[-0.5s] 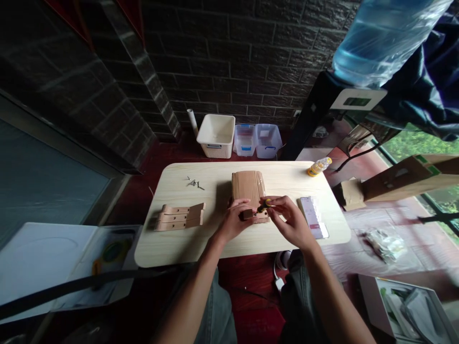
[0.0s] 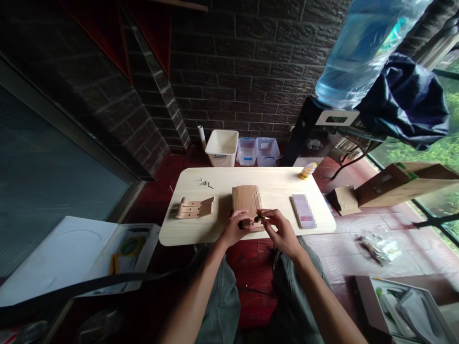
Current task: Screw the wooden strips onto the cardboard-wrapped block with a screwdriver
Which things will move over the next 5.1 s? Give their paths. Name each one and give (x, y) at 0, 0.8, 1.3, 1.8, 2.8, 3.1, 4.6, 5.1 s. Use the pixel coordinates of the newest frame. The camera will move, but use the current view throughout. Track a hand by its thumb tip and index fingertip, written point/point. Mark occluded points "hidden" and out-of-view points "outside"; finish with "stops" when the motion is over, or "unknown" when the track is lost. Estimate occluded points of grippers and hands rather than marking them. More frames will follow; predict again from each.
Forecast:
left hand: (254, 227)/(253, 220) (256, 230)/(253, 223) (255, 230)/(253, 223) (254, 231)/(252, 225) stops
right hand: (265, 223)/(262, 217) (269, 226)/(261, 215) (264, 223)/(261, 216) (260, 225)/(258, 218) (259, 230)/(257, 221) stops

